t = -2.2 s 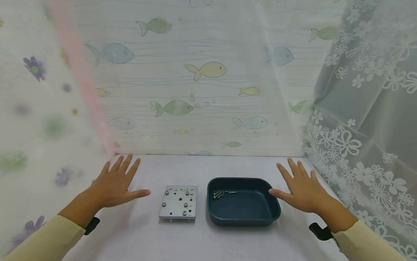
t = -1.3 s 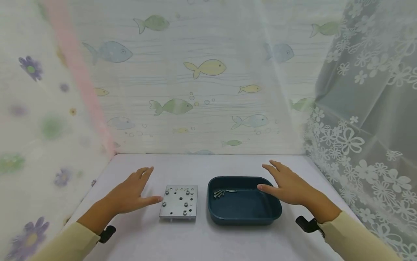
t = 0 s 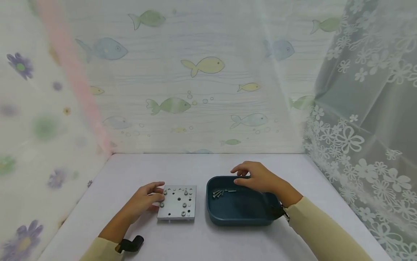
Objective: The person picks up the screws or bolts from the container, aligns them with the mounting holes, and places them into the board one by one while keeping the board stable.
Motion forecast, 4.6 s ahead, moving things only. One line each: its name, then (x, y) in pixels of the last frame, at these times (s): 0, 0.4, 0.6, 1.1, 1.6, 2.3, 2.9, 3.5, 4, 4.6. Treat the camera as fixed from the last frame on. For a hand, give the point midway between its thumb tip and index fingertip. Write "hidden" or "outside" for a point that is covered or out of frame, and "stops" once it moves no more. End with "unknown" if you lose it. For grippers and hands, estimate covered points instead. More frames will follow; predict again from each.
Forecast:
silver socket-head bolt: hidden hidden hidden hidden hidden hidden (215, 194) (216, 191) (212, 192) (196, 200)
left hand: (163, 189) (163, 192) (163, 194) (162, 198) stops
right hand: (230, 177) (223, 185) (220, 188) (214, 193) (213, 197) (213, 198) (212, 194) (213, 189) (211, 188) (194, 197)

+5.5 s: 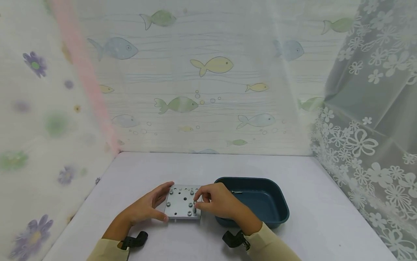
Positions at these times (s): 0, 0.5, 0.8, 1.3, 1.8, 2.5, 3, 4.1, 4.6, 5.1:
right hand: (193, 203) (193, 204) (193, 206) (193, 208) (193, 211) (208, 190) (218, 186) (221, 196) stops

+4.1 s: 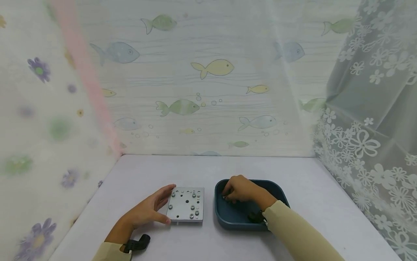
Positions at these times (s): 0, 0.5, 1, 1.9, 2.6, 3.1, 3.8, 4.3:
silver socket-head bolt: hidden (224, 197) (223, 195) (218, 186) (202, 187) (190, 194) (186, 199) (187, 201)
right hand: (222, 198) (221, 199) (220, 196) (217, 185) (201, 184) (189, 192) (184, 197) (185, 199)

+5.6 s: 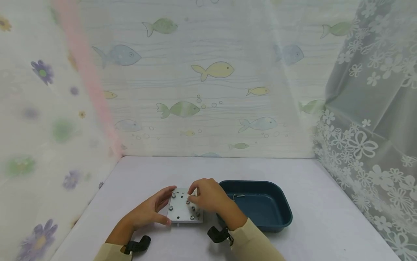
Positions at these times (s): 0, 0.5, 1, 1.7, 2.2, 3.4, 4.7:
right hand: (187, 196) (202, 189) (224, 185) (240, 192) (243, 196) (241, 199) (238, 192)

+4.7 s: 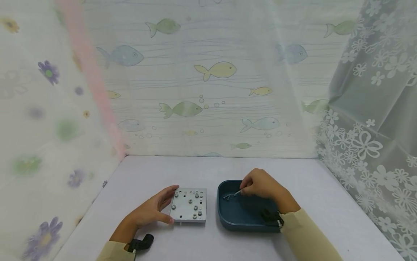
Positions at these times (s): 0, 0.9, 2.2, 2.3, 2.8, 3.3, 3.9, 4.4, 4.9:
silver socket-head bolt: (238, 193) (224, 186) (202, 191) stops
right hand: (240, 191) (224, 184) (202, 189) (202, 189) (200, 191) (199, 193) (204, 185) (223, 187) (228, 196)

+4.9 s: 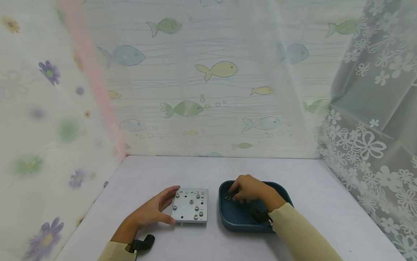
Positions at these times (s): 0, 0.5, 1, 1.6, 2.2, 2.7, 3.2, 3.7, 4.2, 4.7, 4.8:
silver socket-head bolt: (227, 197) (228, 198) (228, 199) (226, 195) (221, 188) (213, 189) (203, 200) (193, 208) (183, 215) stops
right hand: (229, 197) (225, 200) (225, 202) (225, 197) (220, 188) (212, 190) (202, 199) (191, 208) (181, 213) stops

